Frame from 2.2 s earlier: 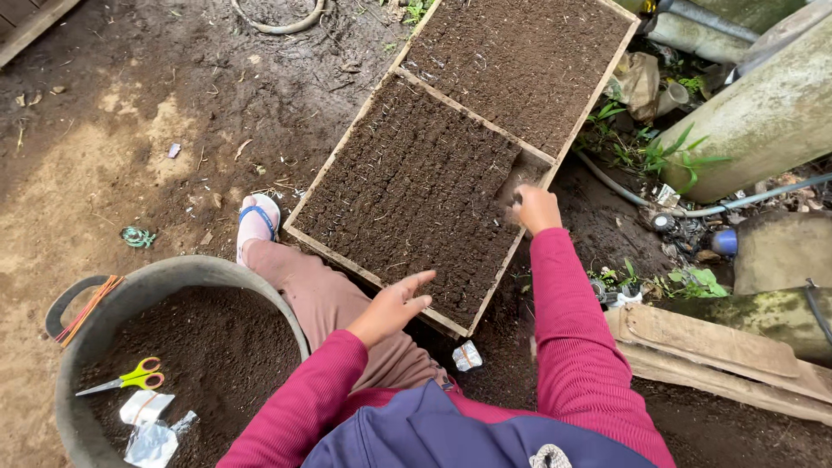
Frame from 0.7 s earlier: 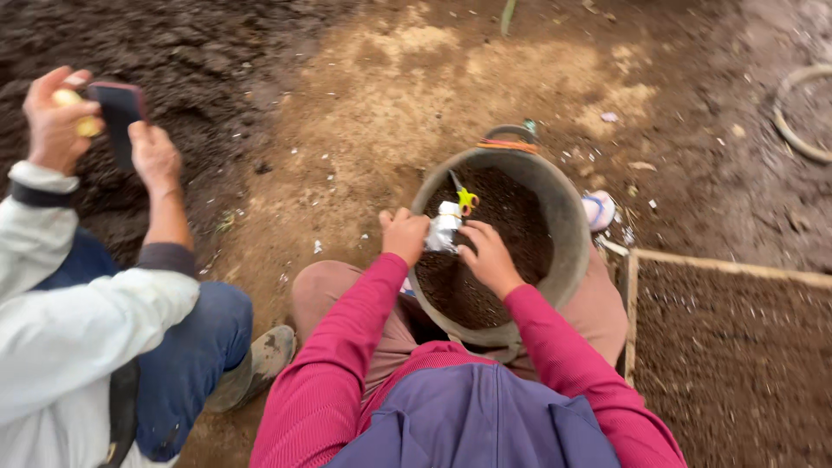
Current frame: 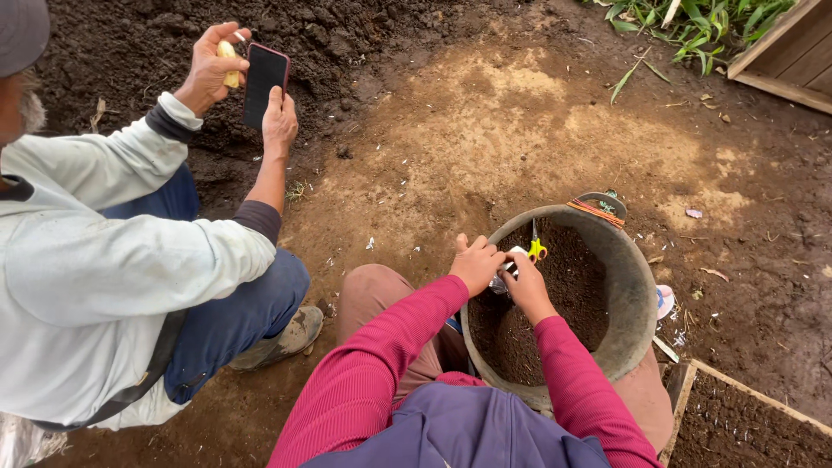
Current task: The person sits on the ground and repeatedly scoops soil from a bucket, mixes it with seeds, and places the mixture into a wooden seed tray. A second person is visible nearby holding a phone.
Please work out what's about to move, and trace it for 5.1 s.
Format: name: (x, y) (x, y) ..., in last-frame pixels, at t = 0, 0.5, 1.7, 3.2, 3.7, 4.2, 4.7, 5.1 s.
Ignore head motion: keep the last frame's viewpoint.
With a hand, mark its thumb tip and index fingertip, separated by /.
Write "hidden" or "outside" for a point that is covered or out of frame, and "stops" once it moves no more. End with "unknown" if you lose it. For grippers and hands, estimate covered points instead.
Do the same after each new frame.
small clear plastic seedling bag: (499, 282) (505, 293) (539, 311) (582, 359) outside hidden hidden hidden
left hand: (502, 258)/(496, 263) (517, 284)/(504, 276) (533, 311)/(541, 309) (573, 366)/(574, 357) outside (565, 353)/(572, 350) (492, 275)/(490, 266) (507, 282)/(505, 285)
right hand: (501, 265)/(503, 255) (515, 292)/(512, 284) (507, 356)/(516, 343) (594, 373)/(596, 359) outside outside (645, 398)/(660, 392) (538, 301)/(542, 284)

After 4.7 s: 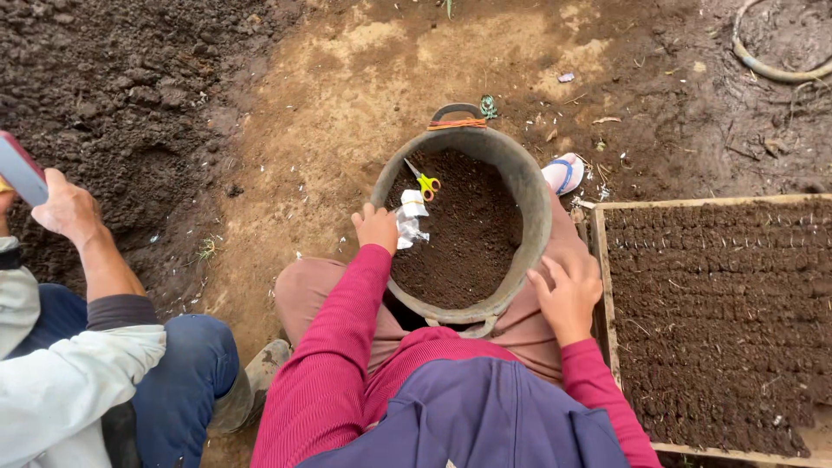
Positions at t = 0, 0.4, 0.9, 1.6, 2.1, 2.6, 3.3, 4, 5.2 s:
small clear plastic seedling bag: hidden (409, 239) (428, 248) (428, 246) (448, 270) (453, 262) (424, 264) (446, 265) outside
left hand: (395, 234)/(389, 227) (401, 234)/(400, 237) (425, 245)/(421, 244) (421, 249)/(428, 245) (442, 269)/(446, 263) (451, 272)/(443, 270) (433, 279)/(434, 254) (450, 277)/(451, 262) (688, 393)/(722, 385)
right hand: (536, 269)/(550, 257) (427, 236)/(423, 220) (437, 247)/(428, 246) (455, 272)/(467, 257) (456, 232)/(452, 242) (459, 217)/(446, 238) (432, 263)/(436, 257) (461, 206)/(447, 228) (826, 446)/outside

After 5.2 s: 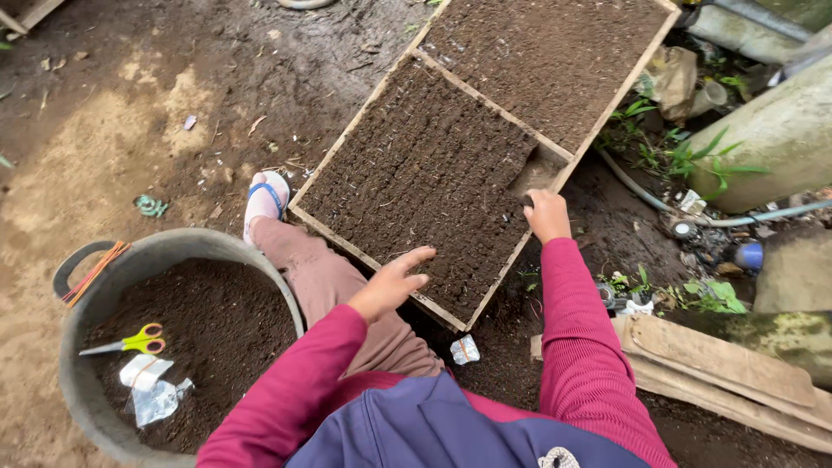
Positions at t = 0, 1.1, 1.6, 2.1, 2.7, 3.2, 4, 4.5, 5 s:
small clear plastic seedling bag: (214, 431) (214, 431) (203, 413) (205, 414) (146, 428) (199, 403) (177, 413) (187, 417) (198, 404)
left hand: (422, 280)/(432, 252) (213, 404)/(218, 405) (202, 398)/(186, 393) (200, 408)/(204, 413) (154, 429)/(160, 414) (209, 399)/(208, 390) (198, 410)/(200, 392) (211, 417)/(201, 398) (225, 398)/(213, 385)
right hand: (524, 205)/(526, 191) (309, 257)/(298, 261) (207, 396)/(201, 383) (230, 401)/(227, 396) (199, 401)/(197, 374) (169, 372)/(178, 379) (170, 402)/(140, 405) (165, 402)/(180, 394) (129, 372)/(146, 394)

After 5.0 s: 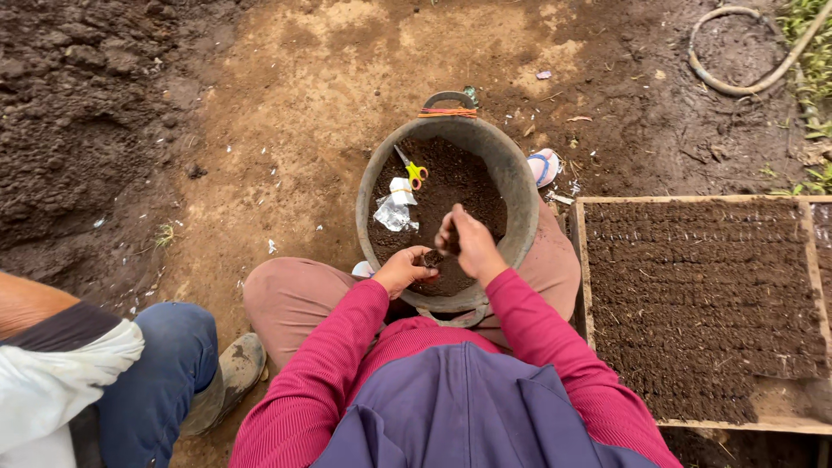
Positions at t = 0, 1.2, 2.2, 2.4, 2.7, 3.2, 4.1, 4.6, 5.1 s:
small clear plastic seedling bag: (430, 259) (778, 396) hidden hidden hidden hidden hidden hidden hidden
small clear plastic seedling bag: hidden hidden hidden hidden hidden hidden (422, 244) (399, 234) (426, 253)
left hand: (438, 272)/(437, 256) (682, 372)/(706, 351) (361, 199)/(368, 201) (370, 199)/(367, 199) (377, 202)/(375, 193) (375, 189)/(374, 189) (416, 248)/(415, 245) (392, 238)/(398, 231) (425, 258)/(426, 249)
right hand: (452, 206)/(443, 226) (782, 399)/(793, 392) (668, 235)/(682, 215) (540, 195)/(543, 182) (386, 201)/(385, 189) (414, 178)/(412, 174) (436, 255)/(434, 249) (409, 237)/(418, 228) (433, 216)/(436, 222)

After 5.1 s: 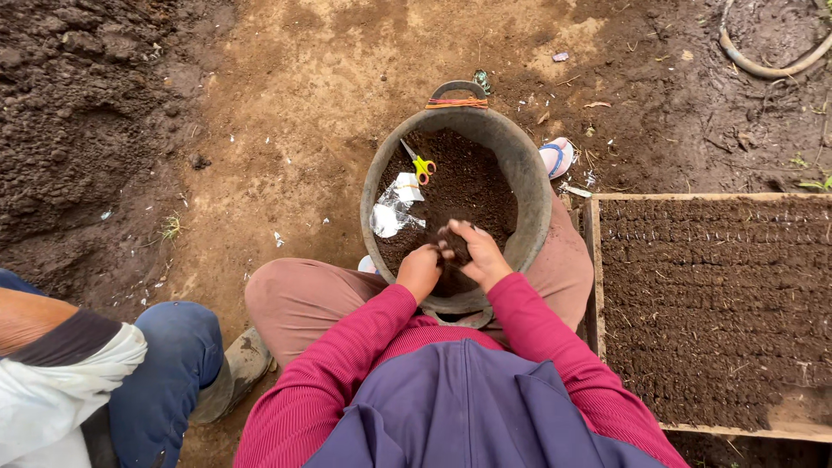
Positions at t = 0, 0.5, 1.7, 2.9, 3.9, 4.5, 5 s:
small clear plastic seedling bag: (439, 260) (443, 253) (748, 327) hidden hidden hidden hidden
small clear plastic seedling bag: hidden hidden hidden (476, 255) (435, 260) (427, 255) (447, 252)
left hand: (438, 265)/(440, 255) (446, 265)/(441, 258) (424, 221)/(420, 221) (481, 244)/(480, 237) (426, 247)/(427, 255) (420, 255)/(425, 250) (444, 262)/(441, 255)
right hand: (447, 225)/(450, 230) (446, 218)/(437, 236) (737, 337)/(748, 321) (479, 249)/(482, 248) (449, 267)/(442, 263) (442, 277)/(445, 268) (463, 199)/(452, 220)

